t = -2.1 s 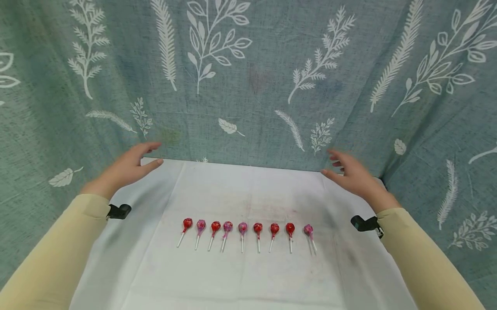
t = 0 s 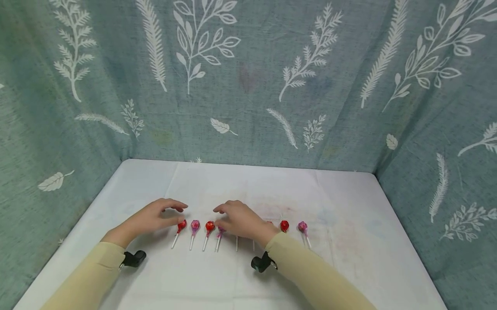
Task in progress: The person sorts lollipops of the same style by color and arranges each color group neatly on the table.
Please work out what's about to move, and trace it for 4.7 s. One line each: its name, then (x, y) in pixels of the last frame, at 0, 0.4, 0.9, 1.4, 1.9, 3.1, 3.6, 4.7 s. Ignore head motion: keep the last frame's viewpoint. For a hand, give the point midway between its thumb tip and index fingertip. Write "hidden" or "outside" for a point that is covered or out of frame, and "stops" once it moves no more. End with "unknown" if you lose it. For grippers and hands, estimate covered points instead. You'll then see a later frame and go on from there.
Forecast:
red lollipop: (181, 226) (181, 225) (182, 225) (188, 199) (209, 175) (218, 177) stops
red lollipop: (209, 229) (208, 228) (208, 228) (209, 228) (208, 229) (207, 229) (207, 228) (240, 181)
left hand: (177, 212) (179, 223) (178, 223) (185, 195) (204, 172) (214, 175) stops
right hand: (206, 218) (200, 222) (199, 225) (199, 226) (198, 228) (199, 227) (199, 226) (230, 178)

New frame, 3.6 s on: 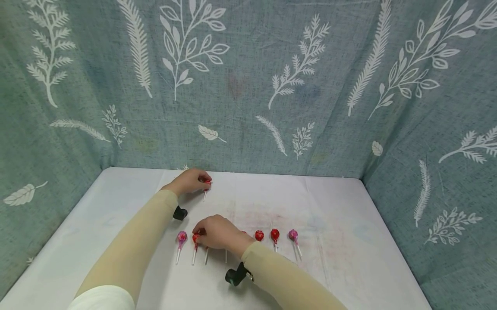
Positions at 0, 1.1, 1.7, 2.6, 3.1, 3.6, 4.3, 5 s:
red lollipop: (196, 239) (230, 188) (226, 186) stops
left hand: (202, 183) (202, 185) (202, 184) (201, 180) (212, 184) (225, 203) (237, 228) (238, 237)
right hand: (186, 237) (219, 186) (216, 183) (221, 184) (234, 193) (244, 208) (254, 229) (250, 234)

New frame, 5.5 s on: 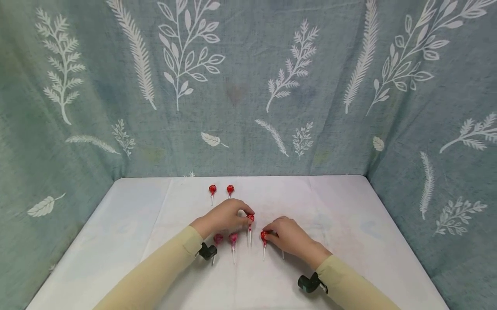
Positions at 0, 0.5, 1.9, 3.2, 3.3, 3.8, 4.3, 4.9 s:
red lollipop: (250, 221) (250, 200) (248, 192) stops
red lollipop: (264, 238) (264, 238) (260, 234) (267, 193) stops
left hand: (244, 219) (244, 197) (242, 189) stops
right hand: (254, 234) (254, 234) (251, 231) (257, 190) (257, 189) (256, 188) (257, 188) (259, 201)

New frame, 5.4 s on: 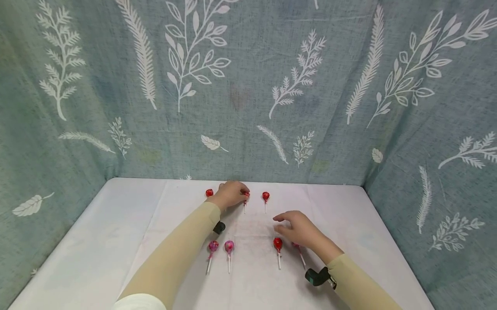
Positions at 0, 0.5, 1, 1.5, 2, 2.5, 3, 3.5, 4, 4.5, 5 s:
red lollipop: (277, 245) (277, 245) (277, 245) (275, 235) (278, 218) (287, 208) (287, 201) stops
right hand: (265, 223) (268, 236) (266, 241) (264, 231) (268, 215) (276, 204) (276, 196) stops

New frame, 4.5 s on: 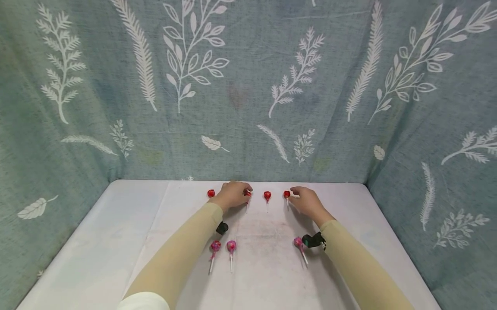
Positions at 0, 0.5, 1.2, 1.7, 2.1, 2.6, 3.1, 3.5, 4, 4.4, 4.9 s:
pink lollipop: hidden hidden (186, 250) (186, 250) (186, 250) (187, 251) (189, 246) (194, 228) (194, 217) stops
left hand: (243, 194) (237, 191) (212, 206) (196, 220) (181, 234) (181, 245) (184, 241) (189, 223) (189, 211) stops
right hand: (280, 193) (276, 194) (255, 208) (234, 221) (218, 233) (205, 243) (205, 247) (204, 247) (204, 247) (203, 248) (203, 237)

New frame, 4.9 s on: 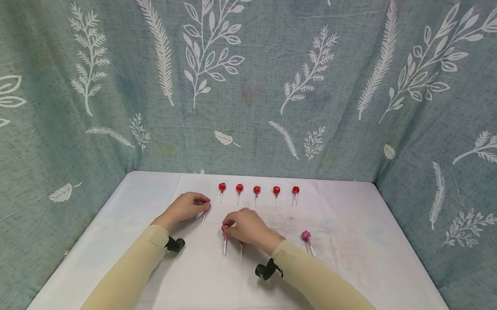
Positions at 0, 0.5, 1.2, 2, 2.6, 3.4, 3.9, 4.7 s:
pink lollipop: (225, 231) (228, 217) (227, 209) stops
left hand: (202, 203) (202, 204) (202, 204) (201, 202) (207, 205) (234, 222) (238, 233) (238, 233)
right hand: (215, 227) (218, 214) (216, 205) (218, 205) (250, 209) (293, 223) (296, 229) (295, 233)

